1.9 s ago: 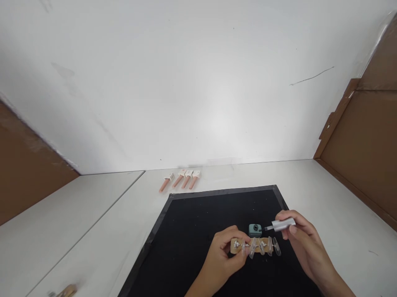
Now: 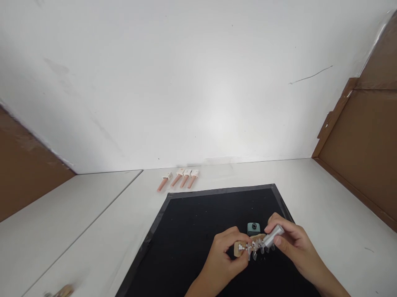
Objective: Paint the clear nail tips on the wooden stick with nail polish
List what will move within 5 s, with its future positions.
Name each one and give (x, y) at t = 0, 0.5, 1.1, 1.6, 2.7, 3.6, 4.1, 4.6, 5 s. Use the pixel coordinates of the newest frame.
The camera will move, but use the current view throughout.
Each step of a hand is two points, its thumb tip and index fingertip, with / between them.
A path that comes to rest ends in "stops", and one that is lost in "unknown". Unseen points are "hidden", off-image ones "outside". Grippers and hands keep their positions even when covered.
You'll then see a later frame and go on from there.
wooden stick with clear nail tips: (252, 245) (252, 245) (252, 246) (251, 246) (252, 245) (263, 278) (261, 277) (258, 274) (261, 270)
silver nail polish brush cap: (272, 237) (272, 228) (270, 234) (273, 245) (282, 223) (273, 244) (274, 242) (278, 233) (273, 243)
left hand: (243, 248)/(252, 249) (244, 247)/(252, 250) (244, 248)/(252, 248) (245, 249)/(252, 248) (247, 246)/(250, 245) (257, 260)/(256, 260) (254, 258)/(253, 257) (253, 255)/(252, 255) (256, 254)/(253, 251)
right hand: (273, 235)/(263, 236) (271, 224)/(264, 226) (269, 234)/(263, 234) (274, 247)/(264, 243) (284, 225)/(276, 219) (276, 247)/(266, 246) (273, 239)/(269, 246) (281, 234)/(272, 234) (275, 247)/(266, 246)

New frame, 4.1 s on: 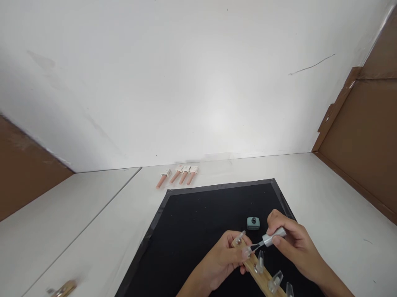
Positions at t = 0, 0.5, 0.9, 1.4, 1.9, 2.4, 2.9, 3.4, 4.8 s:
silver nail polish brush cap: (273, 237) (277, 227) (271, 238) (271, 237) (273, 232) (276, 229) (273, 233) (273, 240) (278, 240)
left hand: (252, 253)/(251, 252) (251, 250)/(251, 250) (254, 249)/(252, 246) (254, 249)/(252, 246) (251, 247)/(249, 247) (249, 252)/(248, 252) (252, 251)/(251, 251) (260, 260)/(256, 260) (257, 258)/(255, 258)
right hand: (271, 234)/(268, 241) (280, 229)/(271, 229) (274, 242)/(264, 241) (273, 239)/(265, 240) (273, 234)/(269, 236) (276, 229)/(272, 230) (273, 241)/(267, 233) (270, 238)/(272, 249) (269, 231)/(291, 244)

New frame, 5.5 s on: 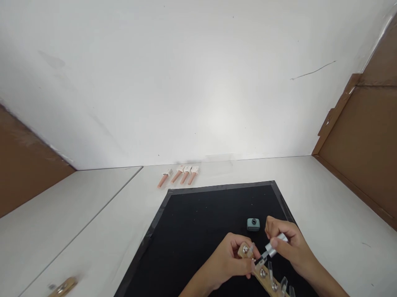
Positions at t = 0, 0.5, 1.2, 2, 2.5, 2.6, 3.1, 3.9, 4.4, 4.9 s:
wooden stick with clear nail tips: (263, 275) (263, 275) (259, 278) (264, 281) (261, 282) (260, 280) (258, 260) (261, 267) (259, 268) (257, 269)
silver nail polish brush cap: (275, 245) (276, 245) (281, 238) (275, 247) (278, 242) (280, 241) (293, 223) (274, 239) (276, 237) (277, 237)
left hand: (264, 268)/(260, 264) (263, 268)/(261, 265) (260, 271)/(257, 270) (264, 280)/(260, 275) (262, 278)/(260, 276) (260, 275)/(258, 273) (254, 250)/(253, 253) (259, 257)/(259, 257) (257, 257)/(258, 257) (255, 259)/(255, 255)
right hand: (270, 238)/(281, 249) (267, 236)/(283, 248) (272, 225)/(289, 239) (263, 233)/(282, 247) (267, 228)/(284, 242) (269, 227)/(287, 241) (291, 216)/(292, 228) (270, 236)/(278, 246) (275, 236)/(276, 243) (277, 235)/(278, 241)

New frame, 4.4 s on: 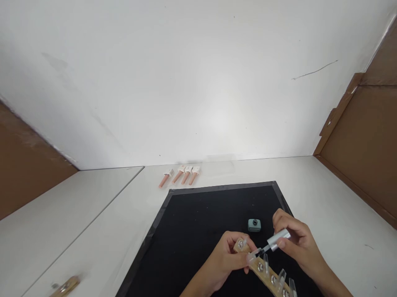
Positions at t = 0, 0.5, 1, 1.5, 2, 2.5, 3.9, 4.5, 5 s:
silver nail polish brush cap: (278, 239) (280, 238) (280, 231) (276, 233) (273, 235) (277, 231) (275, 236) (277, 232) (281, 226)
left hand: (260, 259)/(259, 259) (257, 261)/(257, 257) (257, 258)/(256, 258) (254, 253)/(255, 257) stops
right hand: (277, 238)/(278, 245) (279, 237)/(280, 243) (281, 233)/(276, 231) (277, 234)/(273, 234) (275, 235)/(271, 237) (278, 229)/(275, 233) (275, 232)/(269, 240) (277, 222)/(281, 240) (285, 228)/(280, 225)

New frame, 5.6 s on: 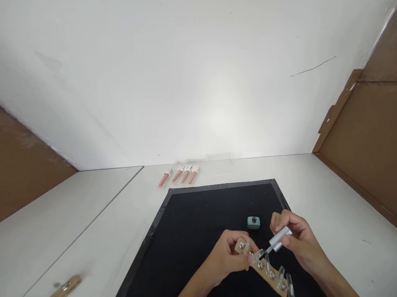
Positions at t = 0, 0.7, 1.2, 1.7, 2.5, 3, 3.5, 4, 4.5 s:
wooden stick with clear nail tips: (261, 267) (260, 266) (261, 261) (258, 261) (257, 262) (252, 251) (249, 244) (243, 236) (236, 221)
silver nail polish brush cap: (279, 239) (277, 234) (275, 238) (280, 229) (280, 227) (285, 213) (284, 209) (285, 206) (274, 209)
left hand: (261, 260)/(259, 260) (259, 256)/(258, 256) (260, 252)/(258, 253) (256, 249)/(255, 252) (255, 247)/(252, 249) (246, 237)/(244, 236) (237, 228)/(244, 230) (238, 235)/(239, 225) (231, 216)/(231, 212)
right hand: (281, 238)/(280, 237) (274, 226)/(285, 235) (277, 236)/(278, 236) (278, 224)/(284, 232) (278, 223)/(283, 229) (287, 209)/(281, 208) (287, 204)/(281, 202) (288, 202)/(282, 200) (272, 207)/(270, 203)

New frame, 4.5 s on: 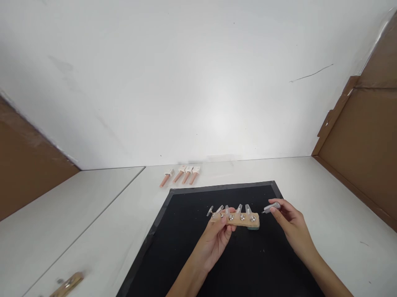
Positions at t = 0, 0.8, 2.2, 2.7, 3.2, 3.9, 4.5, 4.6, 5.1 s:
wooden stick with clear nail tips: (235, 219) (234, 217) (251, 239) (254, 245) (253, 247) (254, 250) (254, 247) stops
silver nail polish brush cap: (271, 208) (263, 214) (271, 224) (270, 222) (269, 230) (272, 210) (261, 215) (259, 217) (269, 209)
left hand: (231, 214)/(230, 210) (228, 212)/(231, 209) (250, 234)/(254, 233) (254, 243)/(257, 241) (254, 243)/(258, 243) (252, 239)/(256, 243) (253, 238)/(256, 240) (254, 238)/(257, 240) (251, 236)/(254, 239)
right hand: (270, 206)/(267, 203) (259, 215)/(256, 213) (271, 219)/(267, 221) (269, 216)/(265, 217) (268, 225)/(265, 227) (270, 207)/(267, 205) (258, 217)/(253, 215) (256, 219)/(251, 217) (266, 207)/(264, 205)

